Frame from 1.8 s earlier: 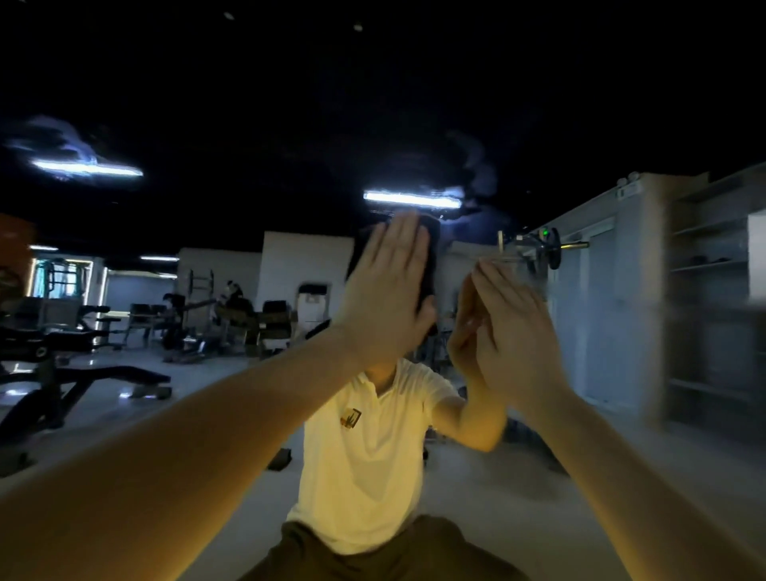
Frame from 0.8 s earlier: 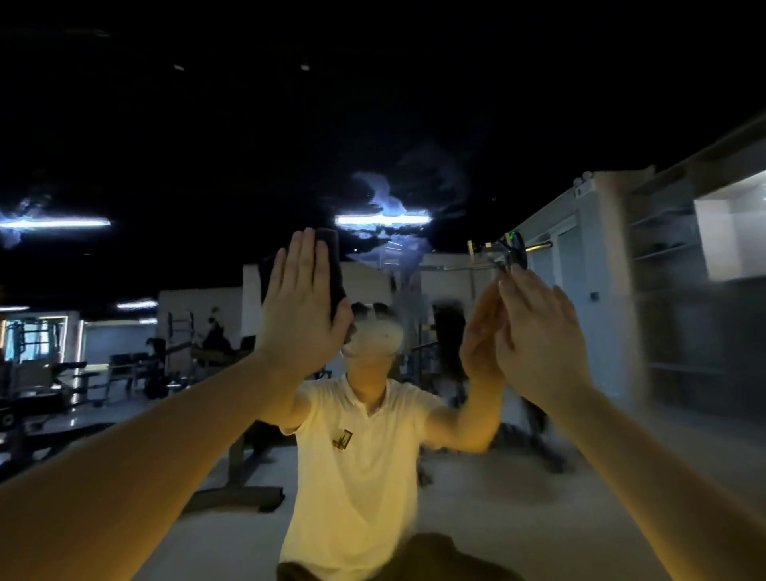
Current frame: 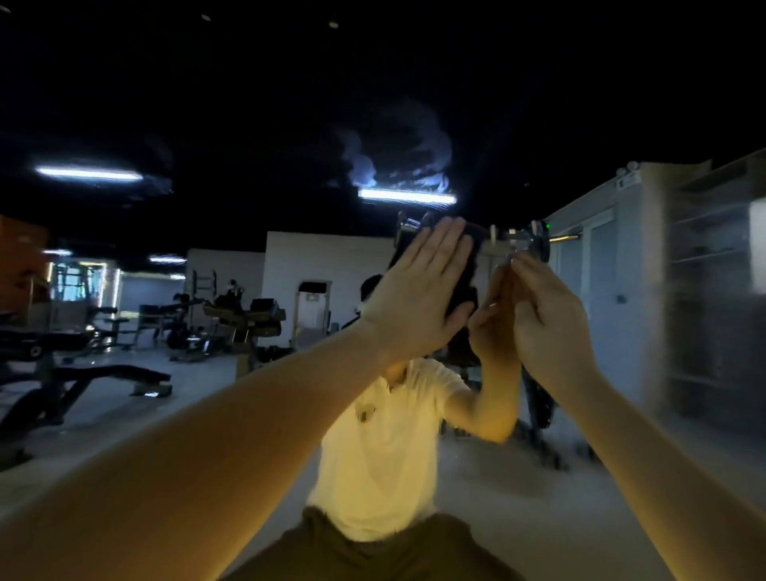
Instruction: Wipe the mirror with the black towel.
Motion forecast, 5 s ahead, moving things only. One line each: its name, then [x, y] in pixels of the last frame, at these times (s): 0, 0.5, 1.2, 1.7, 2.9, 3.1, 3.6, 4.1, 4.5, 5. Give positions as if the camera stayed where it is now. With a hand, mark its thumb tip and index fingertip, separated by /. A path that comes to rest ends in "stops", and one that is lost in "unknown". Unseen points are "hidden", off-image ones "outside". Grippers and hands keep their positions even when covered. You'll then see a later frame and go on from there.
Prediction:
black towel: [437, 270] [225, 317] [453, 351] [228, 397] [263, 496] [279, 534] [484, 558] outside outside outside
left hand: [471, 296]/[462, 231] [264, 319]/[221, 273] [478, 381]/[466, 317] [265, 401]/[220, 353] [300, 507]/[259, 451] [314, 536]/[260, 495] outside/[499, 516] outside/[324, 536] outside/[262, 574] outside
right hand: [526, 299]/[507, 275] [498, 354]/[506, 319] [513, 386]/[506, 337] [490, 443]/[505, 381] [501, 545]/[493, 481] [525, 568]/[513, 500] [558, 570]/[552, 501] outside/[493, 518] outside/[503, 521] outside/[529, 537]

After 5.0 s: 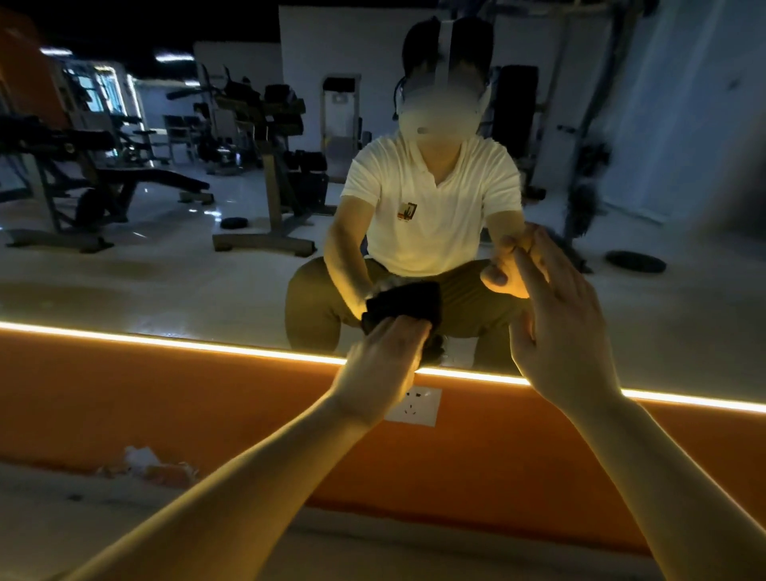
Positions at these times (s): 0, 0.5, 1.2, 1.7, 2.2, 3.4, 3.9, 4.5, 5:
black towel: [405, 316] [385, 337] [467, 363] [374, 348] [341, 344] [331, 314] [433, 324] [582, 339] [529, 334]
left hand: [410, 353]/[422, 326] [383, 376]/[393, 364] [468, 395]/[477, 372] [376, 383]/[384, 365] [343, 377]/[345, 368] [347, 350]/[342, 304] [434, 360]/[451, 311] [579, 374]/[609, 323] [530, 363]/[555, 317]
right hand: [520, 311]/[521, 246] [502, 312]/[492, 262] [519, 319]/[498, 275] [492, 300]/[471, 270] [416, 303]/[403, 275] [541, 331]/[525, 290] [633, 319]/[621, 282] [726, 307]/[743, 245] [701, 300]/[703, 240]

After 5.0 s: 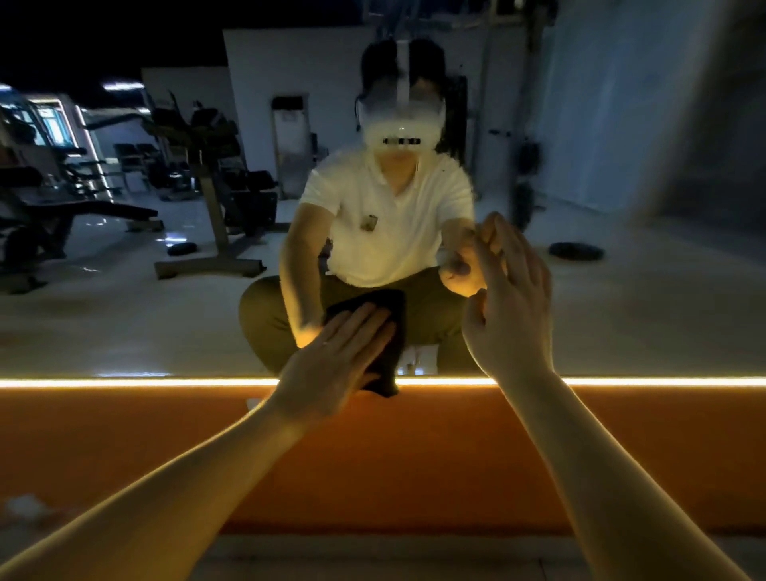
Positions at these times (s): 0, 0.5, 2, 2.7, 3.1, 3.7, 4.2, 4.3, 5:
black towel: [365, 334] [316, 320] [464, 254] [269, 189] [449, 177] [216, 99] [466, 52] [505, 72] outside
left hand: [373, 362]/[383, 316] [344, 357]/[334, 302] [498, 284]/[498, 227] [317, 210]/[276, 153] [489, 205]/[488, 136] [253, 115]/[206, 41] [516, 81]/outside [549, 98]/[551, 8] outside
right hand: [481, 287]/[478, 232] [480, 299]/[475, 247] [528, 264]/[529, 213] [499, 228]/[509, 168] [520, 215]/[501, 176] [495, 104]/[509, 39] [559, 104]/[562, 46] [581, 98]/[591, 44] [561, 28]/outside

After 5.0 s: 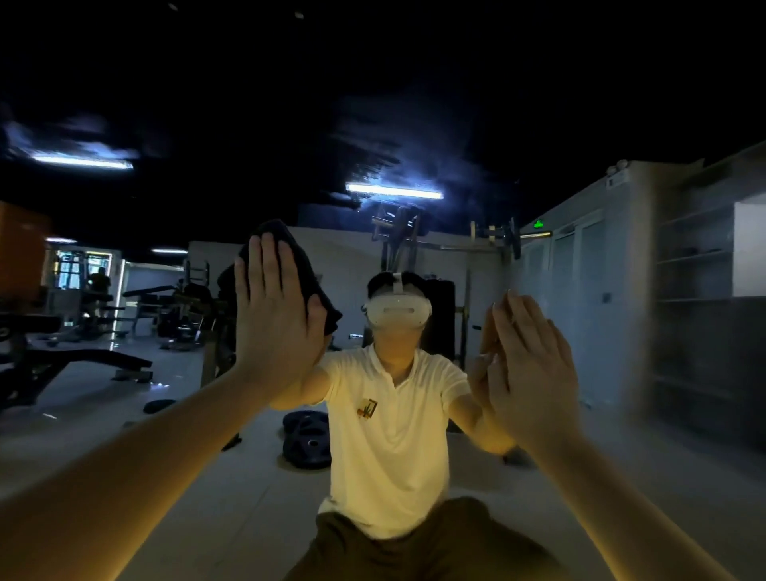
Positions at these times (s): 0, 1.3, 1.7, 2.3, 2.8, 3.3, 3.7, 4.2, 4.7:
black towel: [276, 281] [366, 303] [509, 339] [505, 393] [385, 454] [604, 499] [456, 505] [452, 574] outside
left hand: [311, 290]/[277, 243] [399, 316]/[368, 266] [547, 365]/[527, 306] [535, 418]/[529, 357] [416, 463]/[383, 410] [642, 539]/[636, 475] [488, 529]/[465, 466] outside/[448, 537] outside/[632, 579]
right hand: [497, 351]/[501, 308] [615, 350]/[612, 302] [662, 408]/[648, 361] [624, 443]/[613, 392] [619, 505]/[625, 448] [685, 526]/[661, 471] [638, 574]/[621, 505] outside/[647, 518] outside/[670, 521]

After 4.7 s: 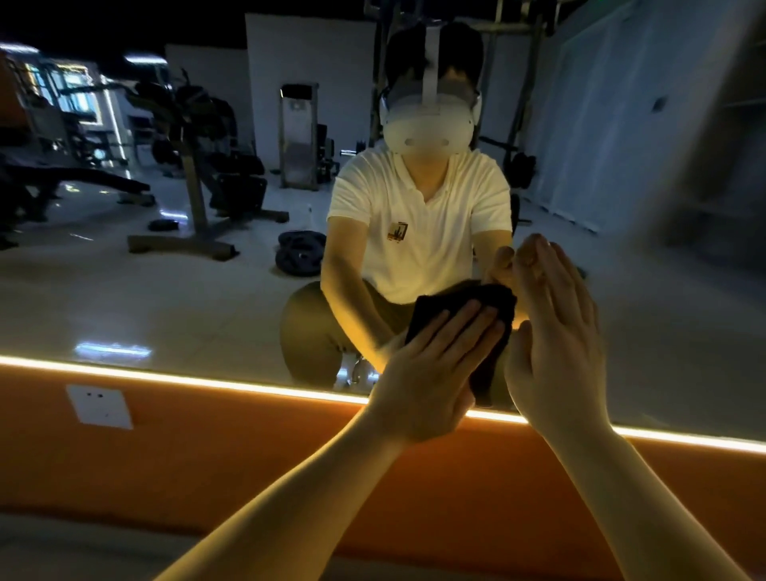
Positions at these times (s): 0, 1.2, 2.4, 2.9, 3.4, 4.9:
black towel: [460, 335] [309, 343] [262, 339] [249, 334] [160, 356] [584, 365]
left hand: [469, 373]/[486, 317] [325, 374]/[327, 319] [279, 374]/[263, 312] [271, 373]/[248, 309] [195, 378]/[131, 332] [591, 409]/[616, 345]
right hand: [528, 317]/[526, 250] [482, 328]/[476, 269] [474, 333]/[466, 278] [376, 348]/[371, 299] [376, 347]/[370, 303] [755, 360]/[762, 293]

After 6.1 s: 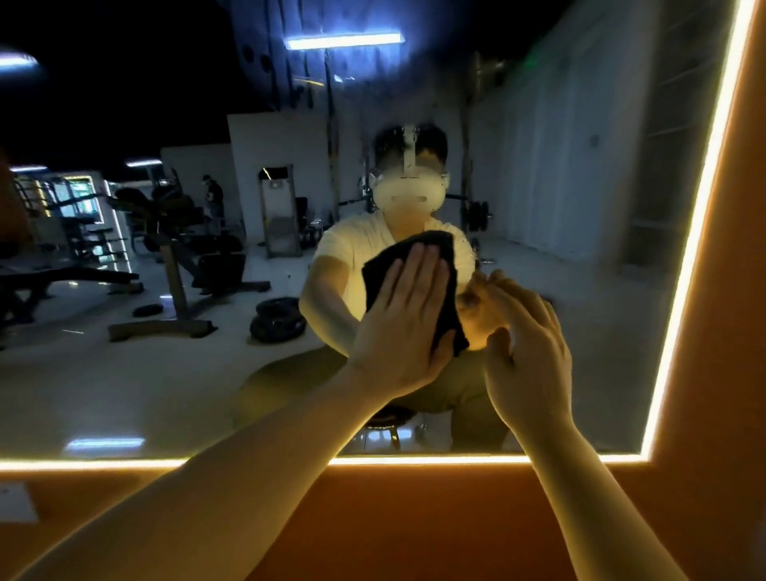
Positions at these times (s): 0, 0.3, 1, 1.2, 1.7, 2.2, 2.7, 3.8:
black towel: [414, 291] [367, 285] [389, 206] [414, 214] [260, 109] [388, 120] [247, 38] [463, 57]
left hand: [450, 321]/[437, 257] [399, 317]/[393, 250] [444, 238]/[420, 168] [451, 251]/[448, 175] [318, 140]/[272, 63] [421, 161]/[424, 74] [316, 66]/outside [520, 97]/outside
right hand: [494, 326]/[482, 285] [477, 343]/[471, 292] [476, 272]/[482, 215] [485, 227]/[502, 176] [473, 165]/[483, 116] [490, 141]/[485, 114] [476, 155]/[479, 123] [504, 102]/[497, 87]

